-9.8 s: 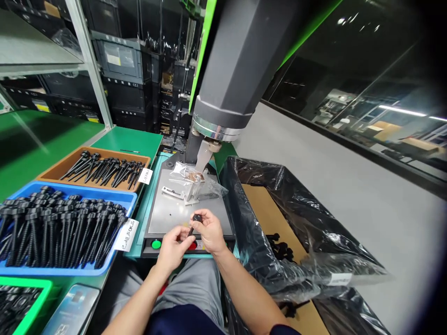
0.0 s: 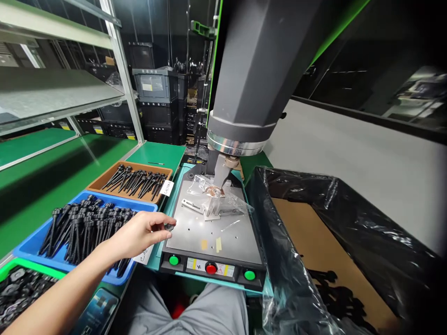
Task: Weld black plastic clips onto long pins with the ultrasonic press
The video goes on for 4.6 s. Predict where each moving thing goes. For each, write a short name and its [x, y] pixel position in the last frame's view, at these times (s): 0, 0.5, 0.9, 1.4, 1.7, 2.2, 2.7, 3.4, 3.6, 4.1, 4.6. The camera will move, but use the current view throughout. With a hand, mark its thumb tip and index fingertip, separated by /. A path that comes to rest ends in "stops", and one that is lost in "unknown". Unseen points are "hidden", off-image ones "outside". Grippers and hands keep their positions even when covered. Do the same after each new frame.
small black plastic clip: [169, 227] [213, 220] [226, 235] [239, 245] [240, 250] [231, 250] [229, 244] [231, 241] [230, 243] [209, 246] hidden
long black pin: hidden hidden hidden outside [249, 265] [233, 253] [231, 248] [235, 257] [236, 268] [218, 274] [202, 234]
left hand: [172, 232]/[176, 225] [215, 225]/[218, 220] [229, 241]/[230, 235] [241, 251]/[240, 243] [240, 257]/[239, 247] [232, 257]/[231, 248] [227, 250]/[227, 244] [229, 248]/[233, 242] [216, 227]/[214, 214] [201, 197]/[195, 191] [207, 208]/[203, 198]

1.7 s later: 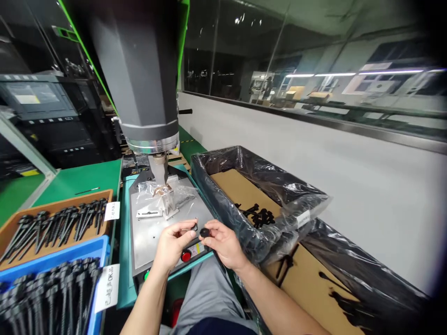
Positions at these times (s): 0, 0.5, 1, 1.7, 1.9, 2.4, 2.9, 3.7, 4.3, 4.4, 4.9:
small black plastic clip: [195, 227] [189, 232] [188, 228] [189, 226] [189, 227] [175, 242] hidden hidden [169, 190] [167, 189] [164, 190]
long black pin: [205, 234] [192, 234] [190, 231] [195, 235] [200, 244] [190, 259] [165, 236] [173, 203] [173, 193] [172, 192] [166, 193]
left hand: [196, 232]/[194, 225] [190, 236]/[189, 230] [187, 234]/[186, 229] [188, 232]/[191, 225] [173, 222]/[169, 212] [152, 204]/[145, 201] [160, 210]/[154, 203] [168, 208]/[158, 198] [165, 208]/[157, 197] stops
right hand: [204, 243]/[206, 228] [193, 239]/[194, 232] [188, 235]/[190, 229] [189, 231]/[187, 223] [191, 230]/[188, 224] [174, 242]/[171, 240] [160, 215]/[157, 213] [170, 203]/[174, 190] [166, 192]/[166, 187] [165, 191]/[165, 187] [166, 188]/[163, 187]

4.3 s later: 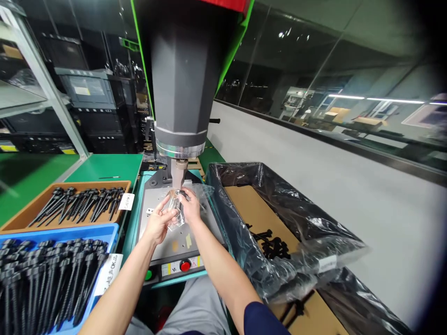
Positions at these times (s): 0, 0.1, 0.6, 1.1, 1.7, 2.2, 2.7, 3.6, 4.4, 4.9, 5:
left hand: [176, 211]/[169, 197] [176, 211]/[169, 197] [175, 211]/[169, 197] [178, 212]/[171, 198] [178, 213]/[168, 198] [179, 212]/[168, 199] [181, 214]/[172, 203] [155, 256]/[146, 245] [145, 277]/[132, 264] stops
right hand: [180, 195]/[180, 190] [179, 194]/[179, 189] [180, 191]/[178, 188] [179, 191]/[179, 189] [178, 195]/[180, 187] [186, 194]/[184, 189] [192, 210]/[194, 209] [218, 239]/[219, 231] [219, 257]/[225, 240] unknown

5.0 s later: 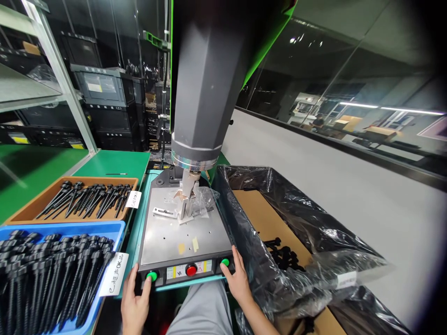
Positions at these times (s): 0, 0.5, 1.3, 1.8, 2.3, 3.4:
small black plastic clip: hidden hidden hidden [190, 193] [189, 193] [189, 244]
long black pin: hidden hidden hidden [189, 198] [192, 198] [198, 270]
left hand: [148, 277]/[136, 264] [147, 279]/[136, 264] [172, 226]/[161, 216] [190, 213]/[184, 205] [192, 209]/[182, 194] [186, 215]/[176, 203]
right hand: [225, 262]/[233, 245] [226, 261]/[232, 246] [221, 254]/[221, 243] [191, 216]/[189, 214] [187, 197]/[187, 189] [189, 240]/[187, 242]

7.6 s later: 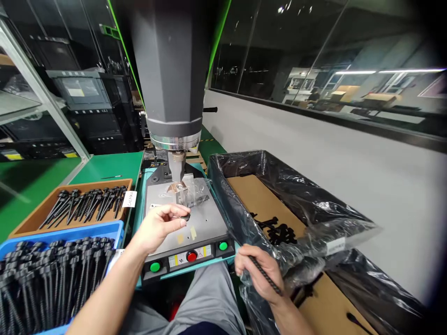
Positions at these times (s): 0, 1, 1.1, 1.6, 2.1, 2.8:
small black plastic clip: [186, 217] [182, 230] [183, 230] [191, 237] [186, 229] [186, 193]
long black pin: [264, 274] [192, 247] [192, 247] [202, 260] [197, 252] [190, 201]
left hand: [187, 222]/[184, 217] [181, 231]/[178, 229] [181, 231]/[180, 230] [186, 237]/[184, 232] [178, 208]/[172, 205] [191, 205]/[182, 198]
right hand: [244, 256]/[238, 250] [193, 253]/[193, 256] [193, 255]/[194, 256] [195, 236]/[190, 237] [187, 228]/[185, 228] [185, 197]/[185, 191]

